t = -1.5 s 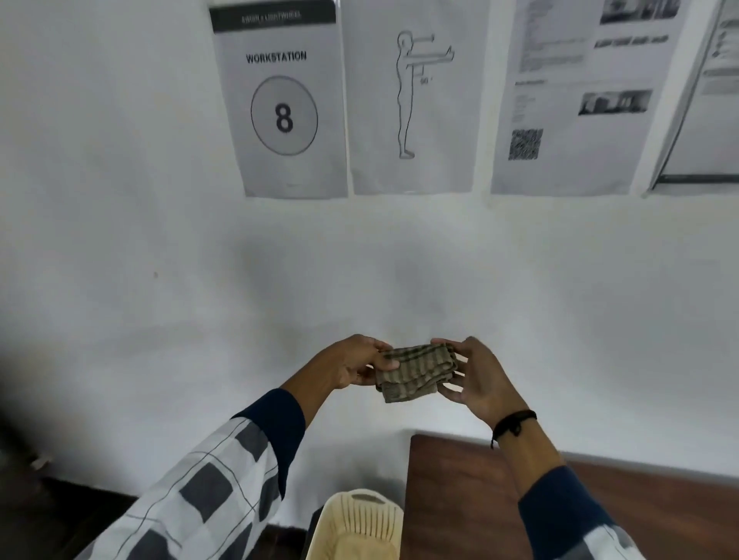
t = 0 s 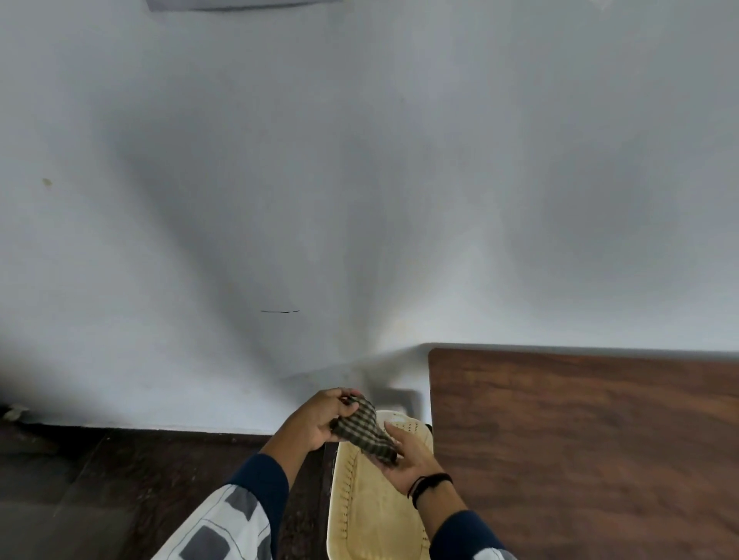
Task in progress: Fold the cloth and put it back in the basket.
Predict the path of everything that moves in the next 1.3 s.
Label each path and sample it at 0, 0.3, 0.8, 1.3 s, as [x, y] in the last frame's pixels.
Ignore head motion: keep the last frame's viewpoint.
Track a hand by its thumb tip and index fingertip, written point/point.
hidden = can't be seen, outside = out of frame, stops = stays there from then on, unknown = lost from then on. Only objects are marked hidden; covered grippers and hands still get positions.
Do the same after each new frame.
folded checkered cloth: [365, 430] [370, 441] [383, 460] [389, 455]
left hand: [357, 414]/[363, 399] [359, 427]/[368, 413] [360, 448]/[370, 438] [375, 446]/[380, 454]
right hand: [379, 429]/[371, 437] [382, 454]/[379, 447] [406, 457]/[401, 440] [402, 457]/[399, 449]

